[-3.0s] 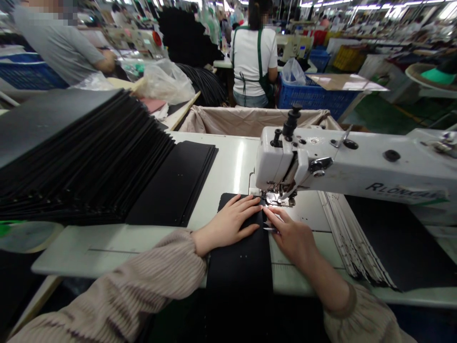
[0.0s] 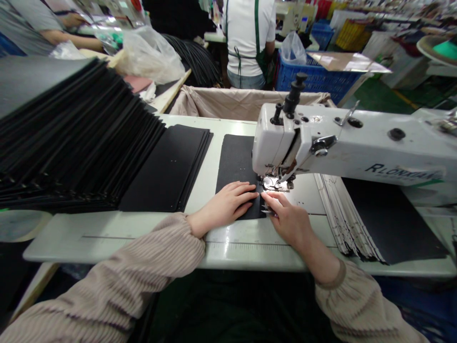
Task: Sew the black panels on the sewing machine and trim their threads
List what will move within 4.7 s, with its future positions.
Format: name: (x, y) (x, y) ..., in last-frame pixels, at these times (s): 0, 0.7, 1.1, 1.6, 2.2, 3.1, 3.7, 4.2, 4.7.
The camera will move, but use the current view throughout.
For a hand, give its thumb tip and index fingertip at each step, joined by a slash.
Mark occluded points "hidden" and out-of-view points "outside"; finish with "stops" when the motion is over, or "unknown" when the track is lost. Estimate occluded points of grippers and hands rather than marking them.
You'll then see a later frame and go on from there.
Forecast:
black panel with beige back: (239, 171) (237, 155) (237, 150) (237, 151) (237, 150) (214, 280) (229, 294) outside outside
thread snips: (269, 211) (269, 211) (268, 210) (269, 210) (269, 209) (278, 285) (277, 298) (321, 323) (355, 331)
left hand: (251, 205)/(260, 197) (252, 203)/(259, 193) (252, 199)/(258, 185) (252, 199)/(258, 183) (251, 200)/(258, 184) (239, 253)/(241, 222) (263, 250)/(256, 228) (285, 310)/(287, 293) (295, 323)/(290, 314)
right hand: (273, 211)/(263, 194) (275, 212)/(264, 193) (274, 212)/(264, 194) (273, 212)/(264, 194) (272, 211)/(264, 193) (266, 282)/(262, 291) (260, 303)/(261, 300) (302, 322)/(290, 310) (319, 324)/(321, 334)

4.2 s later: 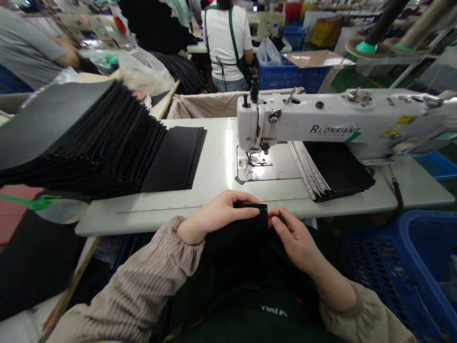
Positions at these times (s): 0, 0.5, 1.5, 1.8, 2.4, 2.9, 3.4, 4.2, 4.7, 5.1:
thread snips: (284, 221) (298, 214) (283, 219) (288, 217) (283, 217) (290, 217) (283, 221) (283, 219) (291, 218) (281, 222)
left hand: (260, 211)/(263, 210) (265, 215)/(265, 218) (266, 217)/(269, 216) (266, 216)/(269, 216) (266, 217)/(270, 217) (266, 217)/(270, 218) (269, 219)/(272, 219) stops
right hand: (272, 221)/(267, 221) (279, 215)/(283, 224) (279, 224)/(276, 219) (283, 221)/(282, 217) (281, 222)/(280, 215) (282, 220)/(279, 216) (279, 225)/(277, 219) (283, 224)/(281, 219) (284, 222)/(283, 219) (278, 222)/(278, 222)

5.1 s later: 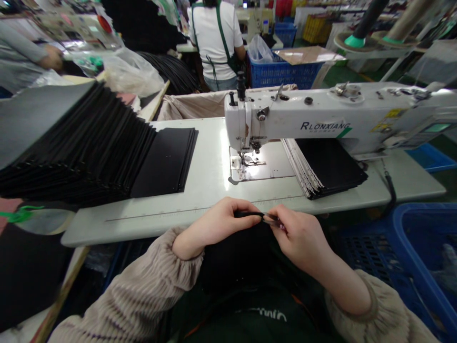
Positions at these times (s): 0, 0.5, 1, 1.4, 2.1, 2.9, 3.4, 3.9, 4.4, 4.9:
black panel with beige back: (233, 252) (233, 250) (233, 252) (233, 249) (215, 208) (202, 209) (199, 237) (196, 232) (132, 172) (42, 109)
thread snips: (274, 223) (276, 217) (271, 217) (289, 202) (246, 221) (234, 218) (261, 203) (269, 194) (253, 212) (244, 224)
left hand: (262, 220)/(264, 223) (258, 217)/(262, 219) (259, 220)/(263, 219) (261, 218)/(261, 220) (210, 174)/(212, 165) (182, 259)/(201, 235) (68, 273)/(102, 240) (72, 251)/(104, 217) outside outside
right hand: (270, 223)/(271, 223) (275, 222)/(277, 222) (272, 223)/(274, 223) (283, 208)/(279, 212) (230, 225)/(241, 228) (227, 219)/(217, 208) (239, 221)/(245, 214) (245, 212)/(249, 203) unknown

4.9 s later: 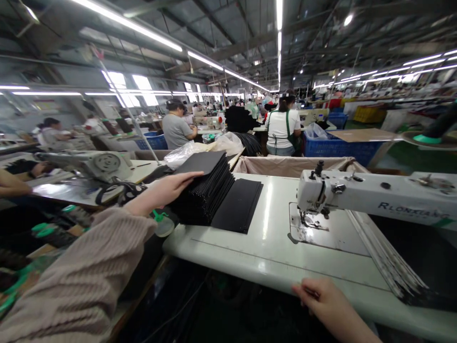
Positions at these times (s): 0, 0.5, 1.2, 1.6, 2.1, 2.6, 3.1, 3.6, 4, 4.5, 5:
black panel with beige back: (425, 257) (425, 257) (425, 257) (434, 249) (305, 286) (277, 267) (285, 266) (287, 268) stops
thread snips: (311, 292) (310, 277) (385, 274) outside (320, 330) (310, 237) stops
left hand: (194, 179)/(202, 169) (201, 196)/(205, 183) (249, 232)/(251, 218) (252, 232)/(253, 219) (304, 266)/(303, 239) (276, 252)/(289, 236) (301, 250)/(304, 226) unknown
right hand: (294, 286)/(303, 302) (293, 275)/(297, 290) (364, 272)/(363, 251) outside/(442, 278) (315, 320)/(304, 313) (313, 239)/(302, 225) (315, 241)/(305, 226) stops

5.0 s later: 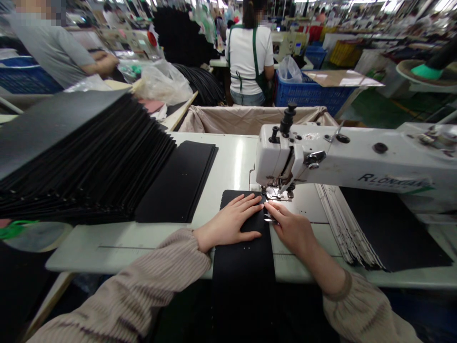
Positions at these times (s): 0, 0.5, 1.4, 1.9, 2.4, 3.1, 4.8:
black panel with beige back: (243, 255) (241, 251) (242, 227) (241, 208) (244, 192) (241, 173) (241, 172)
left hand: (260, 238)/(266, 206) (259, 235)/(266, 207) (255, 222)/(265, 214) (254, 221)/(264, 213) (254, 220)/(264, 213) (253, 217)/(263, 210) (232, 174)/(227, 172)

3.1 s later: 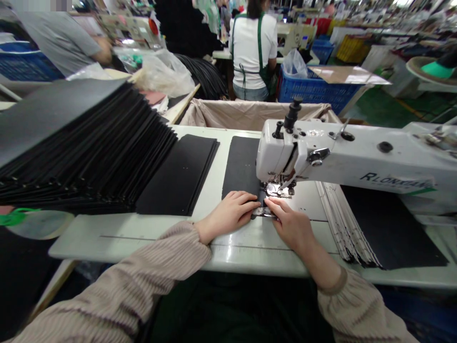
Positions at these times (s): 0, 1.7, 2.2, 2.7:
black panel with beige back: (242, 168) (243, 167) (244, 162) (213, 207)
left hand: (253, 213)/(262, 205) (233, 169)/(227, 167) (236, 167)/(234, 169) (193, 225)/(193, 225)

